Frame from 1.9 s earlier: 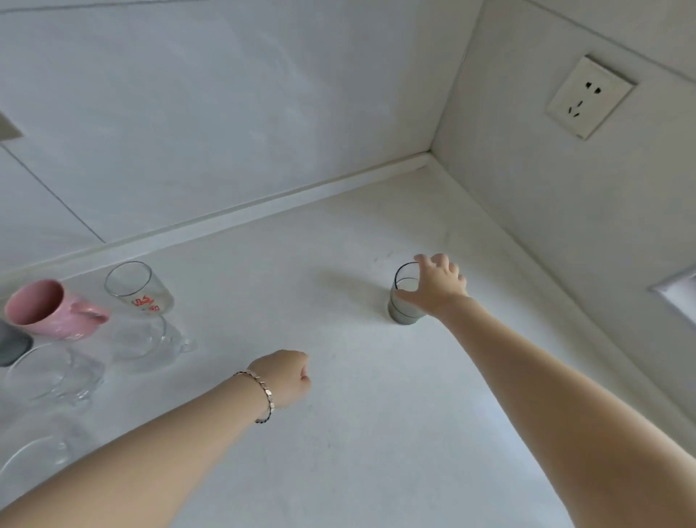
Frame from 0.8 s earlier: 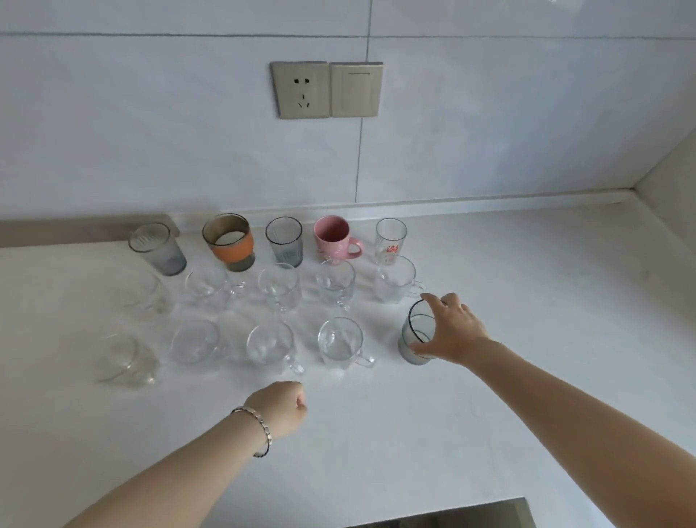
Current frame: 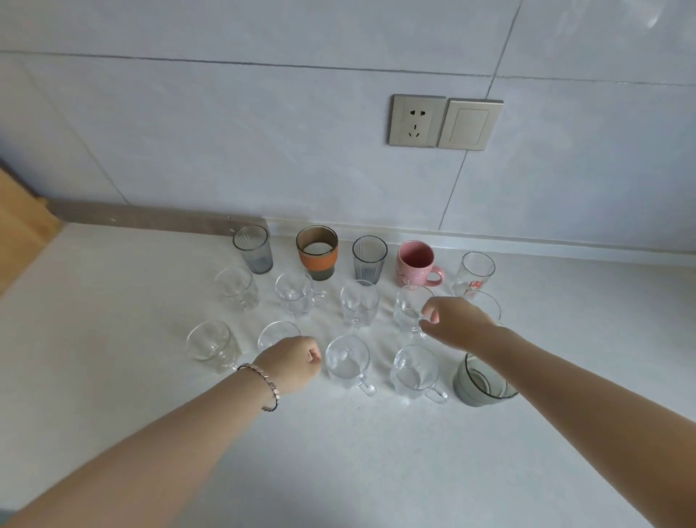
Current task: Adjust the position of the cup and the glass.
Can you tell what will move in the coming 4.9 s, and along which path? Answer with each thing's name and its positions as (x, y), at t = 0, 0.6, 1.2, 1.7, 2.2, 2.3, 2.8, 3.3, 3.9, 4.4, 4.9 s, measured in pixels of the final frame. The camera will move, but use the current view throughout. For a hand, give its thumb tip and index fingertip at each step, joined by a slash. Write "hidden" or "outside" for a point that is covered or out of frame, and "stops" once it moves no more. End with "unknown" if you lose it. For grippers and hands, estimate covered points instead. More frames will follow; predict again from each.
glass with orange sleeve: (318, 253) (318, 253) (297, 246) stops
ribbed grey glass: (370, 260) (370, 260) (370, 260) (370, 260) (370, 254) (367, 253) (353, 252) stops
pink mug: (415, 265) (415, 265) (415, 265) (415, 265) (403, 259) stops
clear glass with red lettering: (472, 275) (472, 275) (472, 275) (472, 275) (472, 275) (472, 275) (472, 275) (472, 275) (451, 267) stops
left hand: (312, 355)/(315, 365) (224, 261)/(229, 246) (250, 248)/(249, 217) (261, 243)/(248, 208) (374, 263)/(369, 231) (369, 258)/(363, 234) (358, 256)/(352, 231) (367, 248)/(366, 232) (346, 263)/(346, 266) (238, 279)/(239, 258) (226, 297)/(247, 264)
right hand: (421, 319)/(423, 313) (299, 263)/(312, 249) (278, 253)/(301, 220) (291, 238)/(315, 216) (386, 258)/(405, 233) (386, 260)/(405, 233) (388, 266)/(393, 231) (439, 262)/(455, 228) (441, 270)/(464, 245) (313, 283)/(322, 262) (268, 299)/(293, 263)

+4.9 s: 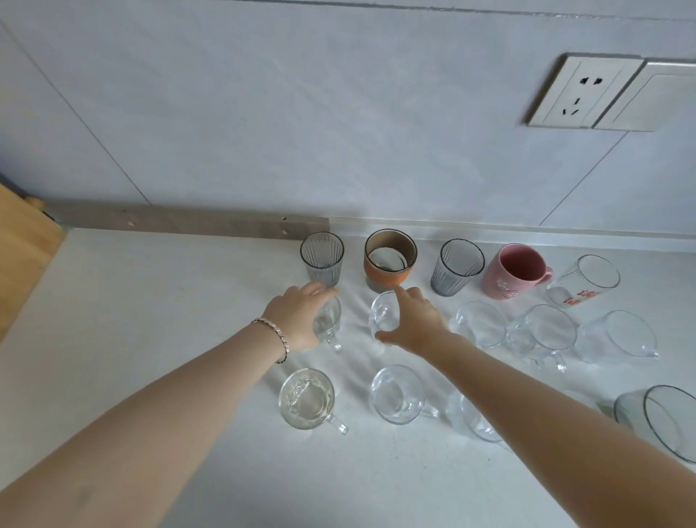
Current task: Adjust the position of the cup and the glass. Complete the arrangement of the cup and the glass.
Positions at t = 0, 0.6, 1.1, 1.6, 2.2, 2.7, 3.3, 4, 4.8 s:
clear glass mug: (478, 326) (478, 326) (478, 326) (478, 326) (458, 323) (458, 329) stops
clear glass mug: (542, 333) (542, 333) (542, 333) (542, 333) (527, 327) (522, 333) (528, 339) (534, 341) (534, 341)
clear glass mug: (616, 337) (616, 337) (616, 337) (616, 337) (616, 337) (616, 337) (616, 337) (604, 348) (610, 353)
left hand: (319, 334)/(335, 287) (331, 327)/(308, 290) (335, 335)/(311, 289) (438, 339)/(460, 297) (483, 340)/(457, 301) (479, 348)/(465, 298) (480, 350)/(464, 299) (477, 330)/(465, 321) (401, 364)/(395, 333)
right hand: (373, 335)/(392, 285) (364, 338)/(384, 287) (368, 343)/(389, 293) (513, 338)/(523, 292) (527, 355)/(524, 295) (512, 352)/(517, 294) (518, 364)/(523, 303) (596, 364)/(595, 317) (490, 390)/(477, 344)

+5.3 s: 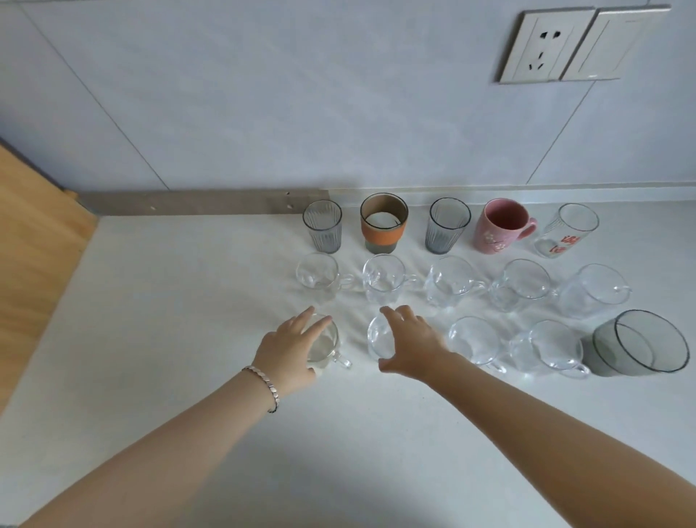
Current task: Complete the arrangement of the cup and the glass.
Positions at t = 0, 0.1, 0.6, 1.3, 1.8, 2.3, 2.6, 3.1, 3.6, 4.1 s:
large smoky glass tumbler: (636, 344) (636, 344) (636, 344) (636, 344) (636, 344) (636, 344) (636, 344) (636, 344) (623, 349) (626, 364)
yellowish clear glass mug: (316, 342) (316, 342) (306, 339) (300, 341) stops
clear glass mug: (473, 342) (473, 342) (473, 342) (473, 342) (471, 346) (463, 350) (464, 350) (470, 352) (483, 358) (483, 358)
clear glass mug: (547, 347) (547, 347) (547, 347) (547, 347) (539, 347) (534, 353) (535, 353) (544, 356) (553, 359) (553, 359)
left hand: (312, 365)/(330, 312) (311, 362)/(328, 312) (311, 361)/(307, 313) (410, 367)/(421, 312) (473, 366)/(490, 325) (478, 367)/(472, 317) (478, 369)/(473, 319) (497, 368)/(475, 314) (504, 306)/(494, 297) (480, 326)/(471, 314)
right hand: (377, 363)/(379, 305) (378, 373)/(372, 313) (371, 369)/(376, 308) (478, 338)/(486, 284) (528, 366)/(539, 315) (531, 376)/(520, 313) (532, 376)/(524, 312) (534, 377)/(543, 306) (619, 364)/(638, 311) (620, 376)/(651, 326)

